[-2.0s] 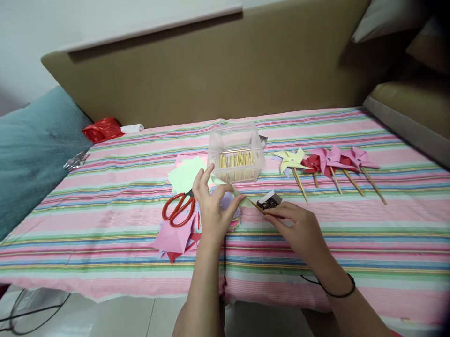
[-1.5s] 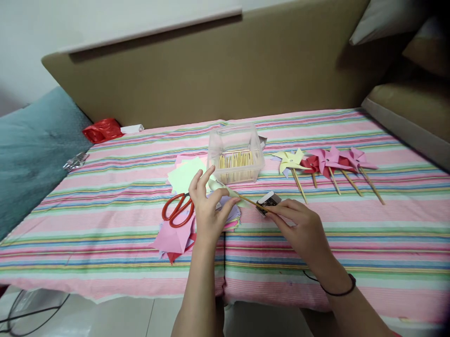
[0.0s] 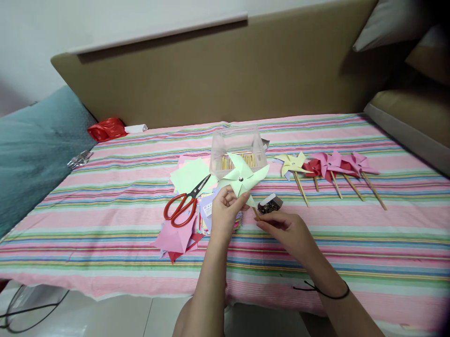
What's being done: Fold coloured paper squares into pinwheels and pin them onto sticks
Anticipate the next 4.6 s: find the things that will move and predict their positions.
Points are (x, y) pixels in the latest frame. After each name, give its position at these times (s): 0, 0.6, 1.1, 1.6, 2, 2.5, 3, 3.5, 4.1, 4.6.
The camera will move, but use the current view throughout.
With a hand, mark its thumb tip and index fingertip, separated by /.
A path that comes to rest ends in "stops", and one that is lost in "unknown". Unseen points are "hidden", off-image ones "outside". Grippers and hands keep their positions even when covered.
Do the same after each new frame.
light green paper pinwheel on a stick: (241, 180) (248, 175) (252, 172) (240, 171) (329, 141) (355, 159) (358, 161) (360, 165) stops
purple paper square: (209, 208) (209, 208) (209, 208) (209, 208) (209, 208) (209, 208) (209, 208) (209, 208) (221, 207) (215, 210)
small white printed label: (208, 210) (208, 210) (208, 210) (208, 210) (208, 210) (208, 210) (211, 207) (214, 205) (212, 204) (195, 199)
left hand: (251, 193)/(243, 191) (238, 189)/(236, 196) (254, 195)/(250, 199) (256, 193)/(253, 194) (263, 200)/(254, 190) (258, 197)/(250, 192) (237, 189)/(230, 186) (222, 210)/(214, 201) (217, 208)/(213, 207) (197, 195)/(196, 200)
right hand: (256, 223)/(254, 219) (262, 217)/(260, 215) (264, 216)/(260, 213) (261, 216)/(259, 218) (335, 190)/(331, 191) (370, 192)/(366, 200) (384, 192)/(379, 202) (312, 194)/(302, 188) (220, 227)/(216, 224) (223, 224)/(220, 229)

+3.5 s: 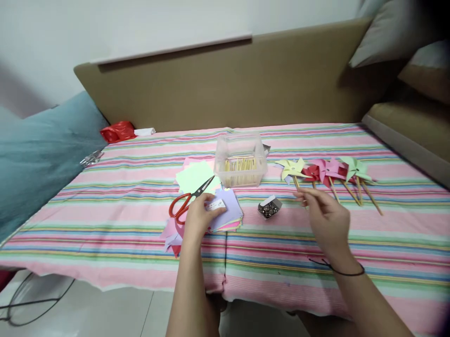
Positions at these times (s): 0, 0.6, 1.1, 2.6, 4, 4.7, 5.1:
purple paper square: (227, 208) (226, 205) (223, 207) (247, 199) (265, 199) (280, 196) (276, 198)
small white printed label: (217, 204) (214, 204) (198, 198) (220, 204) (224, 204) stops
left hand: (225, 209)/(217, 200) (220, 207)/(216, 206) (202, 194)/(200, 199) (228, 211)/(220, 203) (261, 201)/(262, 200) (257, 203)/(254, 199) (259, 206)/(253, 199)
right hand: (308, 195)/(299, 189) (222, 225)/(218, 222) (224, 222)/(222, 227) (263, 202)/(266, 207) (291, 197)/(285, 200) (300, 195)/(302, 204) (295, 196)/(296, 204)

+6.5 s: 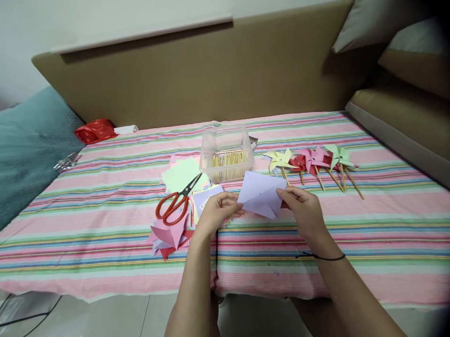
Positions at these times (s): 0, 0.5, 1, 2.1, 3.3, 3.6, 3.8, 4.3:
purple paper square: (261, 194) (258, 200) (246, 197) (248, 201) (248, 202) (245, 217) (245, 223) (244, 221)
left hand: (247, 204)/(241, 201) (249, 208)/(246, 199) (244, 194)/(239, 190) (250, 200)/(245, 193) (250, 198)/(237, 190) (240, 194)/(235, 194) (240, 196)/(233, 192) (240, 201)/(231, 190)
right hand: (277, 190)/(280, 200) (272, 193)/(273, 195) (268, 193)/(268, 189) (254, 202)/(255, 200) (254, 199)/(268, 181) (249, 213)/(255, 188) (247, 219)/(252, 191) (247, 217)/(253, 190)

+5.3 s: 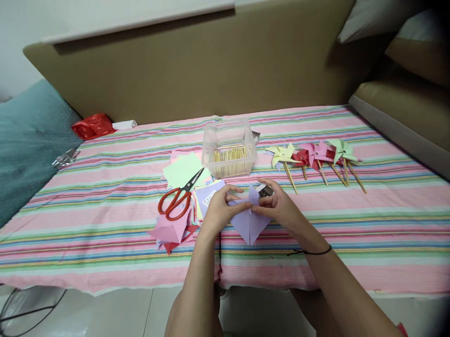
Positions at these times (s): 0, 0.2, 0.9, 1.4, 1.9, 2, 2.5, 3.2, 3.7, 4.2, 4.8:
purple paper square: (250, 212) (249, 209) (252, 199) (250, 199) (251, 199) (251, 199) (256, 195) (258, 194) (255, 195) stops
left hand: (253, 203)/(243, 194) (251, 202)/(241, 193) (253, 196)/(230, 180) (251, 193)/(229, 182) (251, 192)/(228, 181) (247, 189)/(228, 180) (250, 194)/(238, 180) (256, 194)/(236, 188) (256, 192)/(234, 186) stops
right hand: (252, 207)/(257, 181) (251, 207)/(257, 180) (256, 194)/(267, 177) (254, 195)/(266, 178) (254, 194)/(267, 178) (256, 192)/(269, 178) (261, 189)/(277, 177) (260, 190)/(275, 176) (258, 191)/(273, 176) stops

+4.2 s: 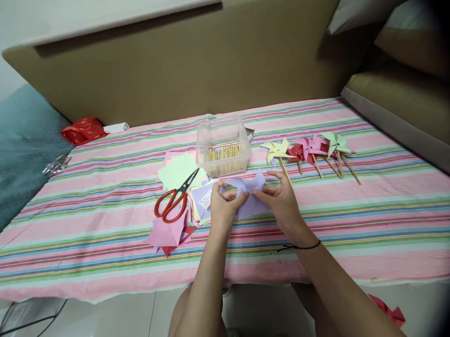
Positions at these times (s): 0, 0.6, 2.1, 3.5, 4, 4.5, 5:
purple paper square: (250, 194) (249, 193) (249, 196) (232, 189) (232, 188) (235, 188) (245, 188)
left hand: (251, 191)/(231, 184) (249, 190)/(227, 184) (248, 195)/(226, 183) (229, 185)/(212, 181) (229, 183)/(212, 183) (234, 183)/(213, 184) (245, 185)/(221, 185)
right hand: (252, 189)/(267, 174) (252, 189)/(266, 174) (251, 191)/(264, 174) (260, 182)/(261, 167) (243, 196)/(240, 194) (243, 197)/(243, 195) (249, 188)/(253, 188)

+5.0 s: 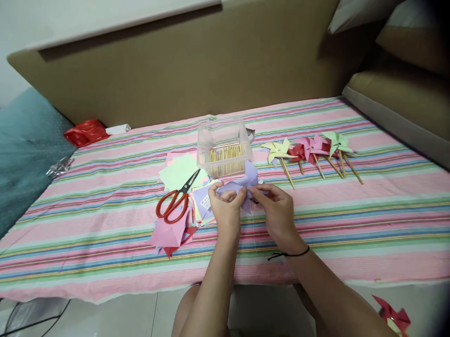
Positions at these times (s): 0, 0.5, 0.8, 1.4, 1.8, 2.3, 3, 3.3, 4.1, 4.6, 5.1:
purple paper square: (246, 188) (248, 187) (248, 187) (250, 187) (255, 192) (251, 200) (237, 196) (218, 190) (223, 191) (228, 190) (238, 190)
metal thumbtack: hidden hidden hidden hidden hidden hidden hidden hidden hidden (268, 183) (244, 194)
left hand: (246, 186)/(223, 186) (249, 186)/(224, 186) (248, 186)/(224, 186) (249, 187)/(225, 187) (252, 194)/(236, 184) (252, 199)/(233, 187) (238, 195)/(216, 184) (217, 188)/(194, 183) (222, 189)/(200, 185) (227, 188)/(204, 183) (238, 190)/(216, 184)
right hand: (250, 188)/(254, 188) (252, 187)/(256, 188) (251, 188)/(256, 189) (253, 187)/(274, 177) (257, 194)/(269, 177) (254, 202)/(263, 177) (260, 184)/(266, 173) (264, 188)/(263, 194) (264, 191)/(263, 196) (269, 179)/(274, 180) (247, 194)/(247, 193)

